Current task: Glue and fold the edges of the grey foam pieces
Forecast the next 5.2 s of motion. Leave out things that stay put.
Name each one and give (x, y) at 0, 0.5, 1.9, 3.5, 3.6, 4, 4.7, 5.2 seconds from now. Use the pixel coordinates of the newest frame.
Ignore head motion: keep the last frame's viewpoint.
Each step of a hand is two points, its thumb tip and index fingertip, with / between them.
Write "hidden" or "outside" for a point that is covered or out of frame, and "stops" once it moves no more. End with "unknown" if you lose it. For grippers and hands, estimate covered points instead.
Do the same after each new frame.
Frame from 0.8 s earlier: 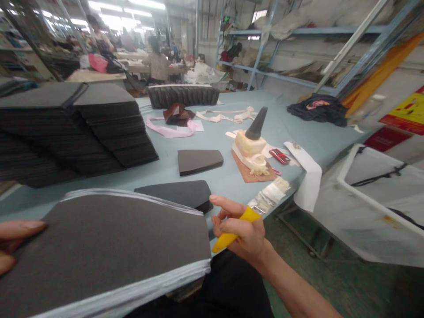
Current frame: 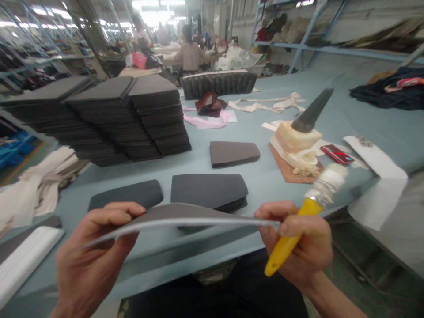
grey tapered foam piece: (185, 216) (201, 180) (210, 187) (207, 185) (207, 187) stops
yellow-handled glue brush: (308, 212) (268, 174) (266, 177) (258, 181) stops
left hand: (131, 223)/(127, 223) (170, 184)/(159, 182) (178, 196)/(179, 194) unknown
right hand: (256, 225)/(276, 243) (244, 172)/(259, 173) (249, 181)/(262, 179) (239, 182)/(253, 179) stops

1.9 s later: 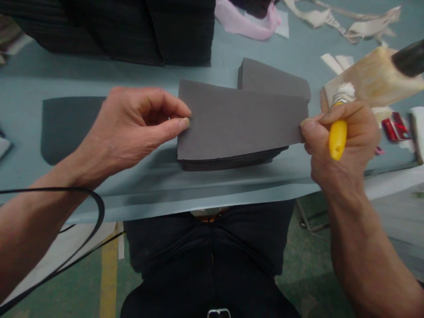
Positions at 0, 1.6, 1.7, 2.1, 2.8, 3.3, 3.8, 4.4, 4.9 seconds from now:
grey tapered foam piece: (240, 121) (231, 120) (233, 121) (235, 122) stops
yellow-handled glue brush: (340, 124) (328, 126) (328, 126) (325, 126) stops
right hand: (299, 126)/(324, 127) (295, 122)/(310, 125) (295, 122)/(310, 124) (292, 122)/(310, 123) (291, 123)/(311, 122) (290, 122)/(309, 122) (293, 123)/(309, 122) (291, 121)/(309, 121) (292, 125)/(310, 121)

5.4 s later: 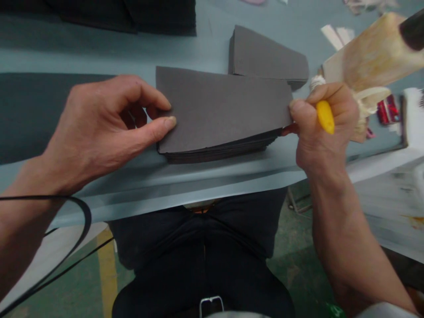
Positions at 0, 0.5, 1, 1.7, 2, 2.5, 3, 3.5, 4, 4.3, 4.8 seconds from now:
left hand: (175, 119)/(166, 115) (176, 133)/(163, 113) (174, 131)/(163, 113) (172, 131)/(163, 111) (172, 129)/(163, 110) (172, 130)/(163, 111) (171, 130)/(162, 111) (173, 129)/(161, 112) (175, 131)/(164, 110) stops
right hand: (287, 101)/(304, 104) (293, 105)/(302, 105) (289, 109)/(302, 105) (288, 107)/(303, 108) (289, 108)/(302, 107) (289, 107)/(303, 105) (288, 107)/(302, 105) (290, 103)/(304, 103) (291, 100)/(305, 104) (292, 103)/(301, 103) (296, 107)/(304, 107)

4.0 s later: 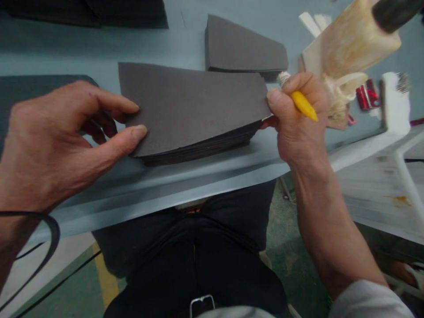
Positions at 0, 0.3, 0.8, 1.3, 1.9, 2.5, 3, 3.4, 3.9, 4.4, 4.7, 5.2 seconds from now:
left hand: (145, 134)/(135, 111) (143, 133)/(135, 115) (144, 133)/(134, 114) (144, 133)/(134, 112) (142, 129)/(135, 112) (142, 131)/(135, 113) (142, 129)/(136, 112) (141, 129)/(136, 112) (141, 129)/(136, 112) (139, 128)/(135, 113) stops
right hand: (265, 92)/(280, 96) (266, 96)/(277, 95) (269, 100)/(280, 98) (267, 104)/(280, 99) (263, 100)/(284, 99) (267, 100)/(281, 100) (264, 98)/(280, 103) (260, 103)/(279, 105) stops

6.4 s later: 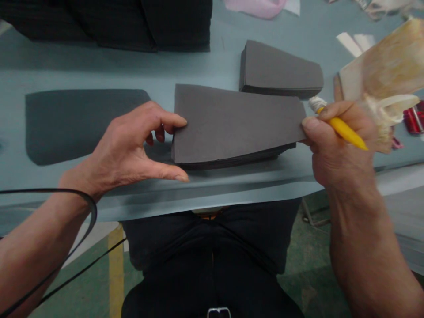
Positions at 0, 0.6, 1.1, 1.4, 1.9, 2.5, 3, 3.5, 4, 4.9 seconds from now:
left hand: (186, 180)/(183, 130) (188, 168)/(184, 129) (187, 167)/(185, 130) (188, 168)/(184, 129) (186, 178)/(183, 122) (188, 172)/(187, 127) (190, 170)/(179, 129) (186, 162)/(175, 129) (185, 160)/(179, 131) (190, 164)/(179, 135)

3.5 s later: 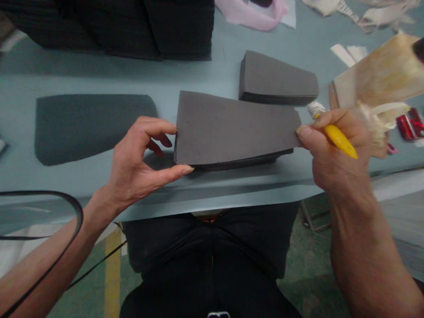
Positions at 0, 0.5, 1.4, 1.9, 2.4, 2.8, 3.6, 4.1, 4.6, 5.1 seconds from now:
left hand: (188, 164)/(178, 133) (186, 162)/(181, 134) (191, 166)/(181, 138) (190, 167)/(181, 137) (188, 165)/(180, 140) (187, 162)/(182, 139) (184, 161)/(182, 138) (180, 158)/(182, 139) stops

